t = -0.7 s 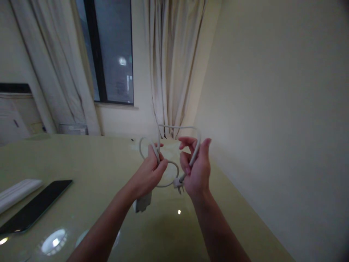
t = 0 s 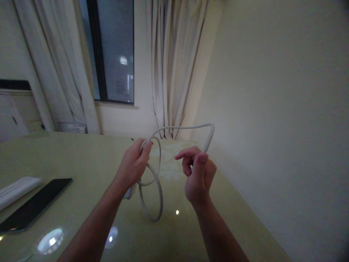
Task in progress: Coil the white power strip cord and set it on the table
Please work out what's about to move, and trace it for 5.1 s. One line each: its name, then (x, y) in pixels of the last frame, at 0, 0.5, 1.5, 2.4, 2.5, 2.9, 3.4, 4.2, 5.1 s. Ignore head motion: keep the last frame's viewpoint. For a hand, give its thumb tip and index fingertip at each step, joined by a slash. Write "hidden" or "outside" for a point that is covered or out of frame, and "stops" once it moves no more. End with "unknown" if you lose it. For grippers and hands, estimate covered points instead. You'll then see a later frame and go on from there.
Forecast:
white power strip with cord: (153, 170) (151, 170) (146, 162) (151, 176) (151, 181) (159, 195) (166, 191) (168, 190) (167, 186)
left hand: (152, 143)/(150, 151) (149, 140)/(152, 145) (129, 138)/(130, 143) (145, 142)/(139, 144) (149, 145)/(144, 145) (178, 169)/(180, 153) (179, 189)/(175, 193) (141, 174)/(143, 176) (174, 179)/(169, 185)
right hand: (203, 152)/(176, 160) (189, 150)/(169, 157) (206, 141)/(194, 131) (178, 159)/(163, 155) (175, 156)/(163, 151) (167, 150)/(164, 146) (175, 142)/(169, 139) (188, 140)/(182, 138) (177, 140)/(170, 141)

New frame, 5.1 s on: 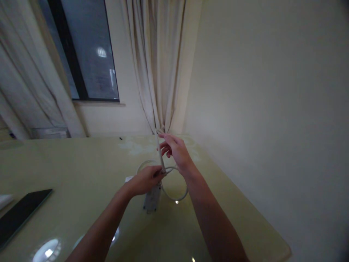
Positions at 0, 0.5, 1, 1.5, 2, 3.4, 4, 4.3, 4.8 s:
white power strip with cord: (159, 182) (130, 160) (120, 155) (133, 167) (151, 170) (122, 169) (135, 174) (143, 174) (125, 172)
left hand: (166, 174)/(162, 180) (128, 140)/(130, 144) (124, 140)/(128, 139) (145, 151)/(147, 153) (164, 167)/(158, 176) (138, 147)/(142, 153) (161, 175)/(157, 175) (166, 164)/(162, 173) (127, 137)/(128, 143)
right hand: (164, 134)/(158, 136) (156, 142)/(155, 153) (132, 170)/(132, 176) (155, 140)/(150, 148) (163, 137)/(161, 134) (150, 147)/(144, 143) (164, 136)/(166, 132) (166, 134)/(164, 135) (131, 165)/(127, 154)

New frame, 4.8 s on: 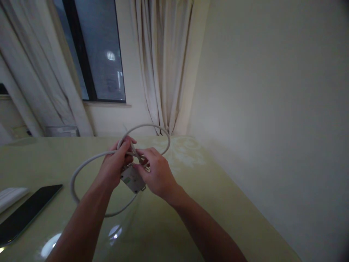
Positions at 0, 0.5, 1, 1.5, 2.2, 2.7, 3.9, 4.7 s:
white power strip with cord: (130, 172) (130, 174) (131, 174) (127, 174) (136, 191) (145, 199) (142, 197) (153, 190)
left hand: (133, 137)/(134, 143) (142, 146)/(146, 150) (158, 166)/(155, 167) (148, 149)/(149, 155) (115, 162)/(120, 163) (126, 166)/(130, 163) (136, 238)/(131, 238) unknown
right hand: (136, 165)/(132, 154) (146, 150)/(148, 150) (153, 145)/(156, 144) (151, 149)/(153, 136) (170, 169)/(172, 178) (192, 180)/(194, 183) (191, 165)/(186, 168) (190, 167)/(183, 168)

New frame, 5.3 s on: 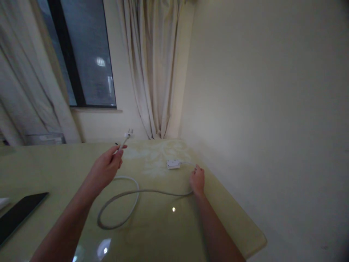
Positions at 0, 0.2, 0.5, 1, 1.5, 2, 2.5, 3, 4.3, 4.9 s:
white power strip with cord: (147, 189) (140, 190) (139, 192) (139, 194) (139, 178) (125, 168) (128, 167) (145, 166) (127, 165) (137, 152)
left hand: (124, 151)/(126, 151) (111, 147)/(111, 152) (141, 159)/(137, 166) (140, 180)/(134, 185) (122, 142)/(125, 145) (79, 138)/(83, 137) (74, 147)/(82, 145) (117, 147)/(120, 152) (79, 141)/(90, 138) (133, 148)/(128, 155)
right hand: (194, 171)/(194, 165) (195, 173)/(195, 165) (165, 180)/(158, 183) (161, 216)/(167, 206) (151, 204)/(155, 196) (128, 194)/(129, 188) (156, 156)/(159, 163) (155, 142)/(153, 151) (154, 155)/(157, 159) (155, 146)/(154, 143)

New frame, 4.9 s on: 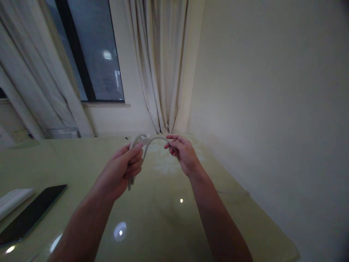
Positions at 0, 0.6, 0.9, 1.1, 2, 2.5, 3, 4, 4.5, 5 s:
white power strip with cord: (150, 149) (172, 171) (129, 159) (127, 161) (113, 165) (140, 167) (144, 161) (124, 161) (160, 155) (162, 156)
left hand: (146, 145)/(140, 152) (138, 140)/(141, 145) (94, 136)/(89, 141) (94, 133)/(95, 139) (52, 134)/(53, 142) (119, 142)/(115, 156) (147, 144)/(149, 150) (139, 142)/(140, 151) (175, 171)/(173, 177) (145, 143)/(154, 144)
right hand: (168, 142)/(166, 139) (138, 164)/(129, 151) (136, 162)/(139, 163) (134, 165)/(138, 169) (138, 190)/(140, 190) (170, 149)/(173, 152) (147, 151)/(142, 143) (149, 145)/(147, 160) (166, 133)/(165, 146) (167, 143)/(170, 154)

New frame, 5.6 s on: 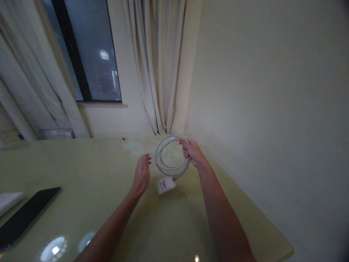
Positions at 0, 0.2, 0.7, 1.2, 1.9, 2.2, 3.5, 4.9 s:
white power strip with cord: (170, 164) (181, 168) (190, 163) (190, 163) (190, 163) (190, 163) (188, 164) (154, 172)
left hand: (148, 157)/(151, 156) (152, 165)/(153, 165) (146, 164)/(150, 170) (152, 186)/(148, 197) (152, 187)/(147, 199) (156, 190)/(150, 204) (155, 186)/(145, 198) (128, 139)/(136, 136)
right hand: (179, 138)/(181, 144) (186, 145)/(189, 151) (166, 168)/(165, 163) (151, 193)/(151, 189) (149, 192)/(150, 190) (148, 194)/(149, 191) (200, 161)/(201, 155) (148, 147)/(150, 139)

